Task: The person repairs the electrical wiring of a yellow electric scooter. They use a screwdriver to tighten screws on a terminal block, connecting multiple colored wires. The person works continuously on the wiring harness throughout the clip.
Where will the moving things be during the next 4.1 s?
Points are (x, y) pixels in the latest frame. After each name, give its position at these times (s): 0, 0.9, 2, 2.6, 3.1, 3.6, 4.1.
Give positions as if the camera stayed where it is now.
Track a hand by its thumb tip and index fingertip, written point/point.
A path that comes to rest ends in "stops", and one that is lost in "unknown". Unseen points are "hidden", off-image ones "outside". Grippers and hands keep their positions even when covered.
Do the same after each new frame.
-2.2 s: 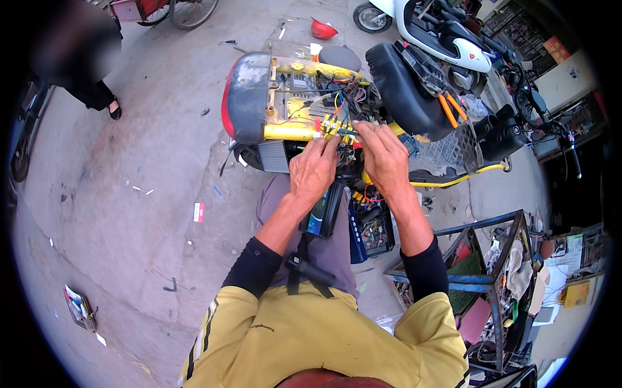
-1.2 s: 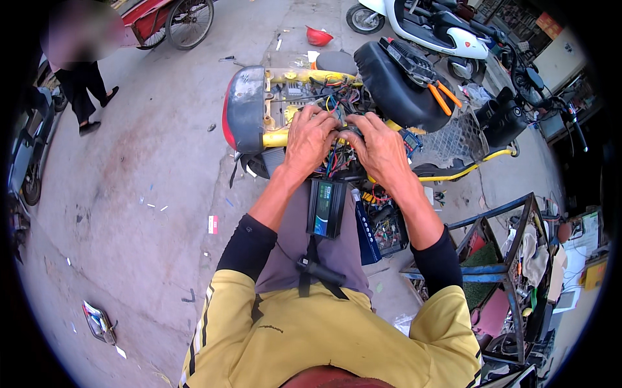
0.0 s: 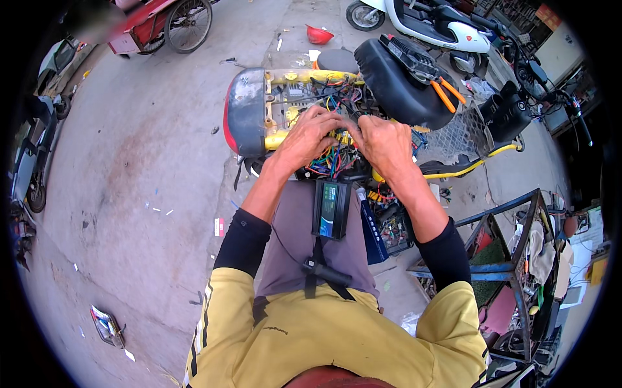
small blue-and-black screwdriver: (347, 124) (342, 123) (348, 132) (345, 121) (361, 115) (355, 127) (358, 132)
right hand: (346, 127)/(362, 126) (346, 121)/(351, 121) (345, 136)/(340, 127) (343, 115)/(347, 122) (360, 115)/(368, 118) (353, 131)/(359, 125) (355, 133)/(357, 128)

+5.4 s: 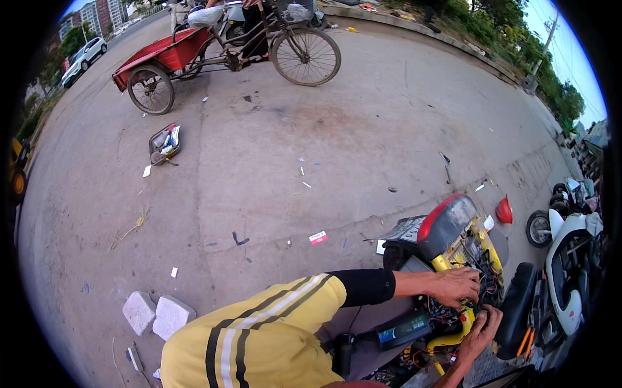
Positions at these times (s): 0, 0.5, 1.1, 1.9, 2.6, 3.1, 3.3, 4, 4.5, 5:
yellow terminal block with colored wires: (466, 308) (465, 315) (462, 302) (463, 303) (466, 314) (465, 311) (464, 311) (465, 319) (463, 298) (462, 294)
left hand: (455, 310)/(472, 303) (456, 314)/(475, 308) (452, 304)/(472, 298) (453, 313)/(472, 298) (456, 319)/(471, 305) (457, 319)/(468, 305) (456, 319)/(468, 304) (455, 320)/(471, 306) (449, 297)/(470, 286) (438, 295)/(440, 288)
right hand: (486, 311)/(487, 307) (495, 325)/(496, 315) (486, 321)/(489, 312) (485, 306)/(485, 299) (482, 315)/(488, 305) (483, 322)/(479, 319) (489, 312)/(479, 322) (495, 309)/(482, 313) (498, 328)/(485, 330) (487, 327)/(478, 326)

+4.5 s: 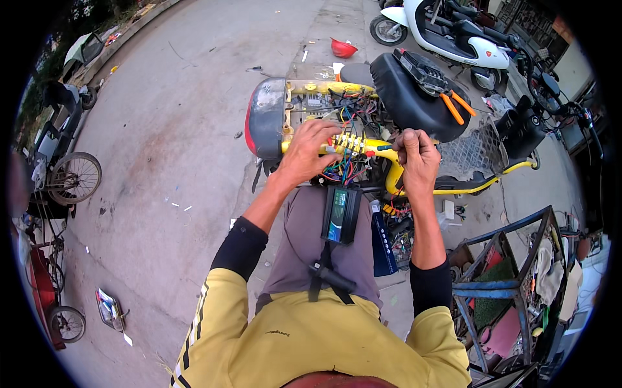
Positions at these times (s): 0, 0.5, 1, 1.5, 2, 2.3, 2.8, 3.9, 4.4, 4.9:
small blue-and-black screwdriver: (387, 147) (392, 145) (355, 135) (353, 127) (361, 124) (352, 133) (347, 132) (355, 129) stops
left hand: (337, 156)/(340, 131) (328, 166)/(322, 159) (336, 163)/(332, 149) (340, 151)/(340, 130) (341, 153)/(342, 128) (339, 153)/(339, 128) (340, 152)/(341, 131) (340, 141)/(338, 134) stops
right hand: (405, 129)/(398, 142) (394, 140)/(387, 146) (367, 121)/(361, 127) (351, 131)/(348, 128) (357, 127)/(355, 119) (346, 134)/(345, 127) (347, 135)/(344, 129) (344, 127)/(344, 122) stops

